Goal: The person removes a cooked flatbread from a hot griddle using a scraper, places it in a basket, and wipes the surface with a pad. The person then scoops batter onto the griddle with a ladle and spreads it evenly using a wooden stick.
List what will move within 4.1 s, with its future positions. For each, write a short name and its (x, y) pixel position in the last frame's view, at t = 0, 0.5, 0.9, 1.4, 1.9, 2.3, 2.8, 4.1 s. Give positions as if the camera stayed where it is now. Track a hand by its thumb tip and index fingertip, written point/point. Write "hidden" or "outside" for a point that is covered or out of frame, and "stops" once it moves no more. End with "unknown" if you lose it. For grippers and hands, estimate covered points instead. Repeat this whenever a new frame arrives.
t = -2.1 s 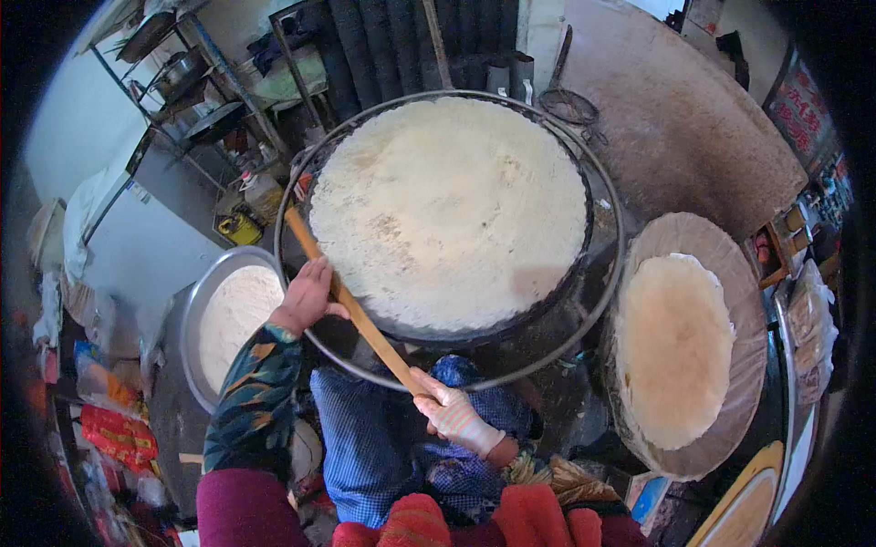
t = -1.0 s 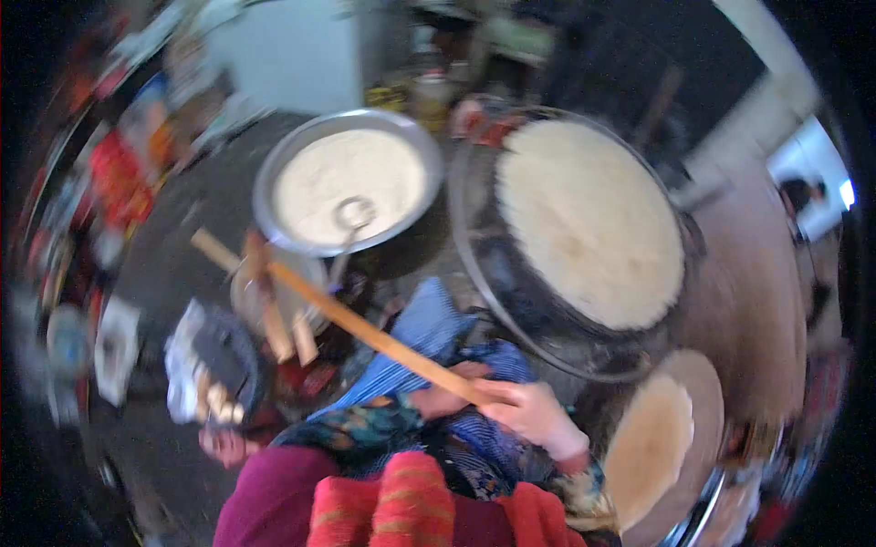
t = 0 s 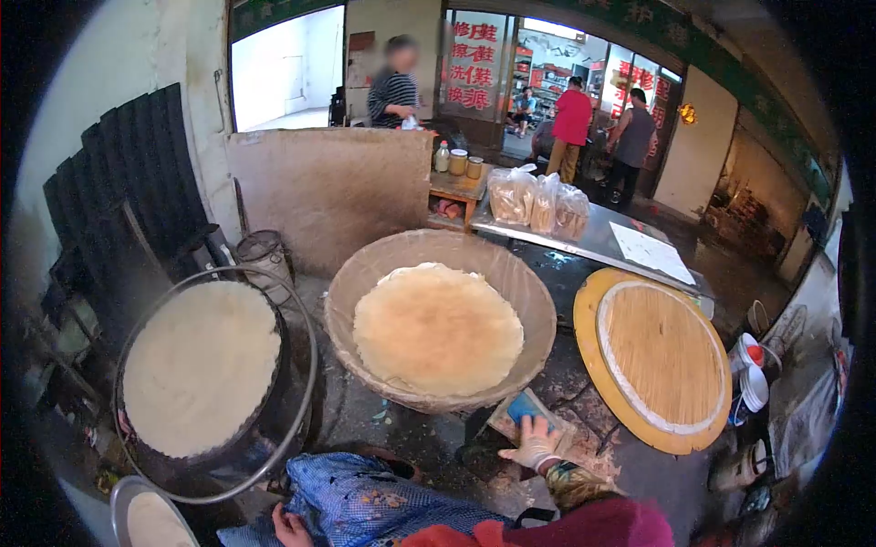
blue scraper: (521, 408) (496, 432) (302, 501) (247, 441) (245, 432) (240, 435) (241, 436) (209, 435)
left hand: (291, 515)/(278, 504) (310, 519)/(300, 509) (302, 517)/(295, 511) (252, 536)/(241, 528) (142, 497)/(136, 483) (225, 500)/(227, 504) (245, 514)/(223, 504) (243, 522)/(221, 521)
right hand: (502, 454)/(529, 417) (506, 455)/(509, 448) (338, 512)/(334, 506) (250, 433)/(241, 429) (241, 423)/(237, 422) (234, 423)/(235, 422) (234, 418)/(233, 416) (213, 421)/(205, 423)

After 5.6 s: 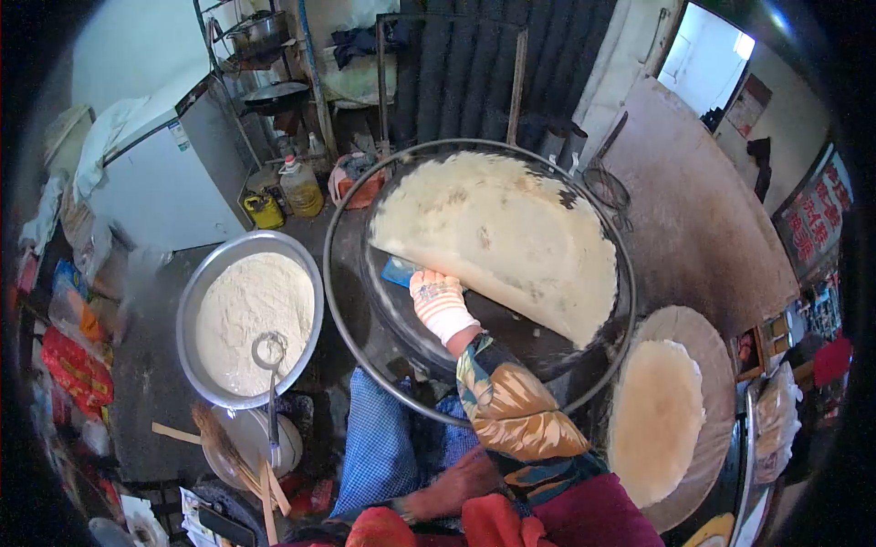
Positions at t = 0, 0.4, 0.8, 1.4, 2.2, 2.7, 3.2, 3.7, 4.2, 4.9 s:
large thin flatbread: (504, 239) (506, 233) (497, 236) (492, 227) (561, 231) (533, 271) (503, 275) (520, 298) (617, 373) (681, 420)
blue scraper: (401, 272) (401, 251) (387, 256) (405, 261) hidden hidden (606, 546) stops
left hand: (474, 477)/(479, 466) (394, 455)/(385, 435) (396, 453)/(386, 431) (322, 301)/(309, 266) (543, 248)/(545, 240) (467, 348)/(464, 315) (457, 335)/(435, 303) (461, 374)/(467, 341) (476, 461)/(490, 429) (413, 468)/(415, 446)
right hand: (421, 287)/(424, 274) (418, 268)/(421, 257) (409, 271)/(410, 263) (427, 280)/(429, 267) (552, 235)/(552, 223) outside/(597, 546) (585, 538)/(600, 532) (568, 375)/(554, 376) (715, 383)/(711, 383) (641, 426)/(643, 425)

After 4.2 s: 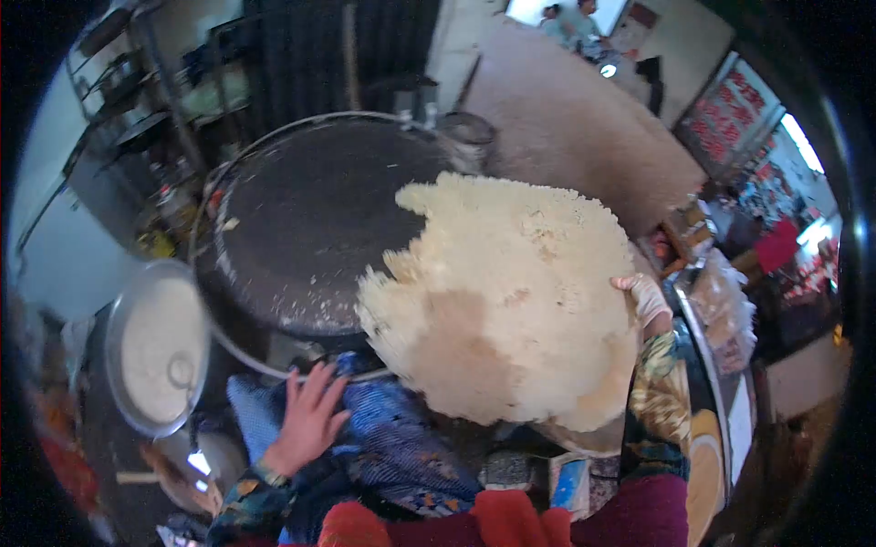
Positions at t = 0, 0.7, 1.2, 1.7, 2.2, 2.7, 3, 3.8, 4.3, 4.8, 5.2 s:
large thin flatbread: (504, 298) (597, 331) (578, 341) stops
blue scraper: (568, 483) (568, 483) (568, 483) (571, 471) (551, 481) (440, 288) (403, 299) (368, 312) (271, 361) (555, 388) (583, 477)
left hand: (345, 416)/(342, 380) (309, 441)/(303, 418) (312, 440)/(303, 414) (300, 444)/(294, 422) (268, 443)/(258, 422) (185, 336)/(177, 313) (253, 363)/(238, 343) (340, 443)/(337, 436) (335, 438)/(336, 430) (344, 435)/(343, 440) (446, 473)/(448, 449)
right hand: (615, 281)/(612, 283) (553, 346)/(556, 344) (524, 366)/(532, 363) (556, 476)/(590, 477) (538, 487)/(550, 479) (439, 280)/(441, 268) (402, 291)/(408, 279) (363, 309)/(374, 299) (281, 360)/(281, 359) (566, 412)/(566, 400) (574, 493)/(592, 486)

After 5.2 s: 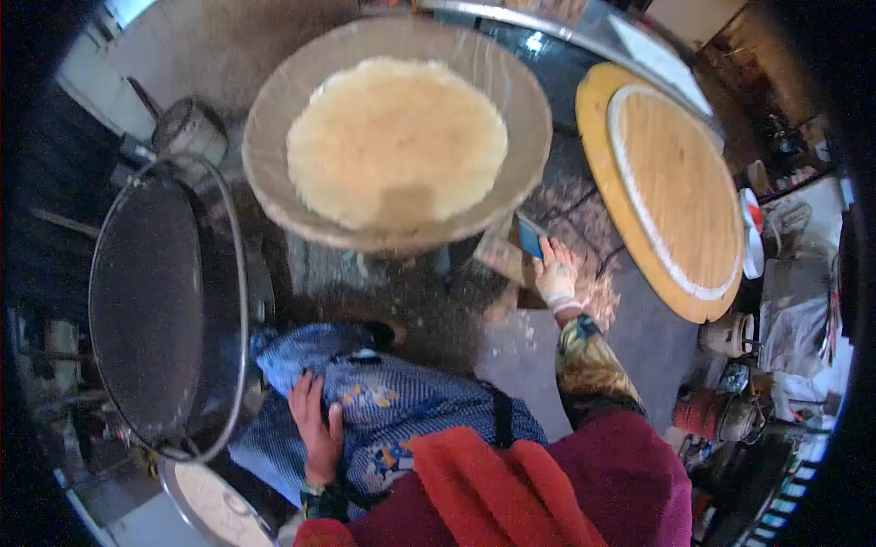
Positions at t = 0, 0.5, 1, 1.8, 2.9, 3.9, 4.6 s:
dark square wiping pad: hidden hidden hidden (133, 334) (163, 250) (171, 249) (121, 361)
left hand: (332, 406)/(315, 383) (330, 393)/(319, 377) (324, 383)/(313, 372) (302, 420)/(291, 405) (159, 460)/(159, 452) (269, 485)/(248, 479) (218, 493)/(201, 491)
right hand: (534, 265)/(544, 241) (439, 306)/(442, 287) (454, 291)/(457, 276) (160, 403)/(140, 390) (151, 289)/(147, 253) (162, 268)/(161, 241) (118, 387)/(108, 363)

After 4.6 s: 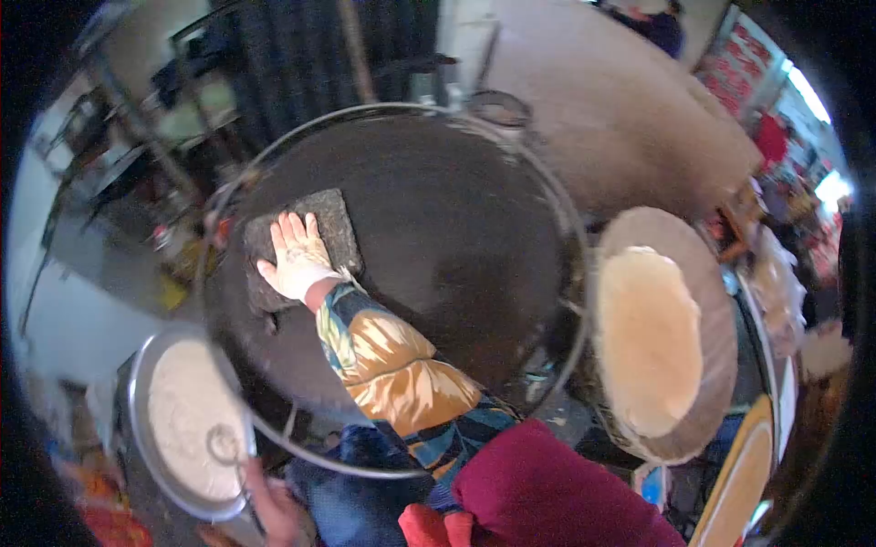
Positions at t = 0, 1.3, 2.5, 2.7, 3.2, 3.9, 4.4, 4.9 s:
curved wooden spreading stick: outside outside outside outside outside outside outside (245, 491)
dark square wiping pad: (301, 249) (497, 299) (529, 493) (594, 505) hidden hidden hidden hidden
left hand: (274, 484)/(248, 461) (407, 492)/(419, 488) (512, 546)/(512, 537) outside outside outside outside (246, 511)/(259, 509)
right hand: (265, 265)/(278, 225) (467, 311)/(487, 271) (539, 529)/(544, 502) (594, 535)/(602, 510) (596, 483)/(600, 478) outside outside outside

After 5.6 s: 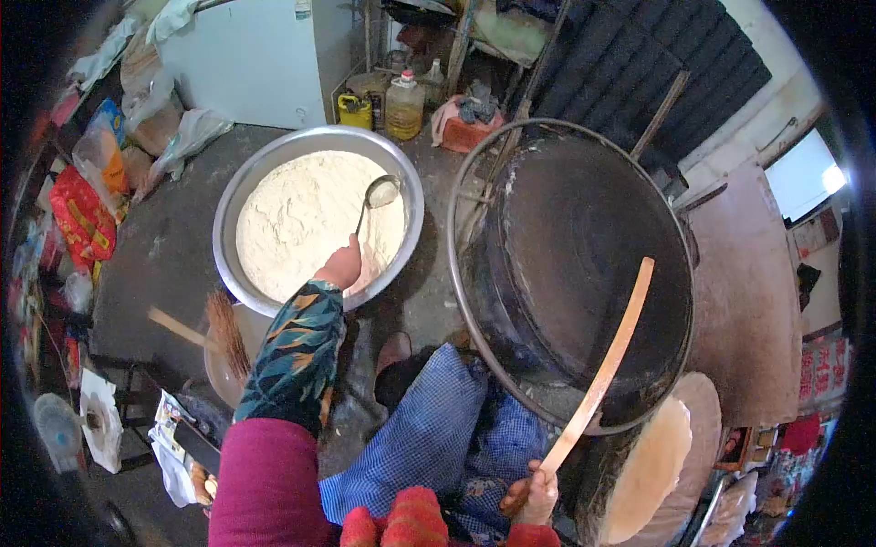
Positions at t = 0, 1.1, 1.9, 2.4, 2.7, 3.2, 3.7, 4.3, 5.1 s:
curved wooden spreading stick: (606, 372) (603, 411) (666, 365) (673, 365) (671, 367) (621, 365) (618, 354) (642, 376) (639, 362)
metal ladle with blue handle: (364, 216) (280, 348) (626, 351) (615, 366) (660, 344) (315, 288) (325, 306) (311, 330) (311, 330)
left hand: (348, 263)/(347, 235) (270, 359)/(272, 373) (540, 417)/(570, 397) (541, 389)/(581, 385) (580, 405)/(609, 390) (307, 331)/(303, 323) (336, 346)/(329, 324) (543, 444)/(555, 421) (531, 434)/(536, 408)
right hand: (543, 470)/(537, 466) (553, 485)/(541, 483) (618, 412)/(615, 416) (625, 414)/(621, 418) (620, 412)/(623, 407) (615, 436)/(613, 438) (609, 427)/(609, 428) (620, 427)/(618, 428) (628, 422)/(633, 425)

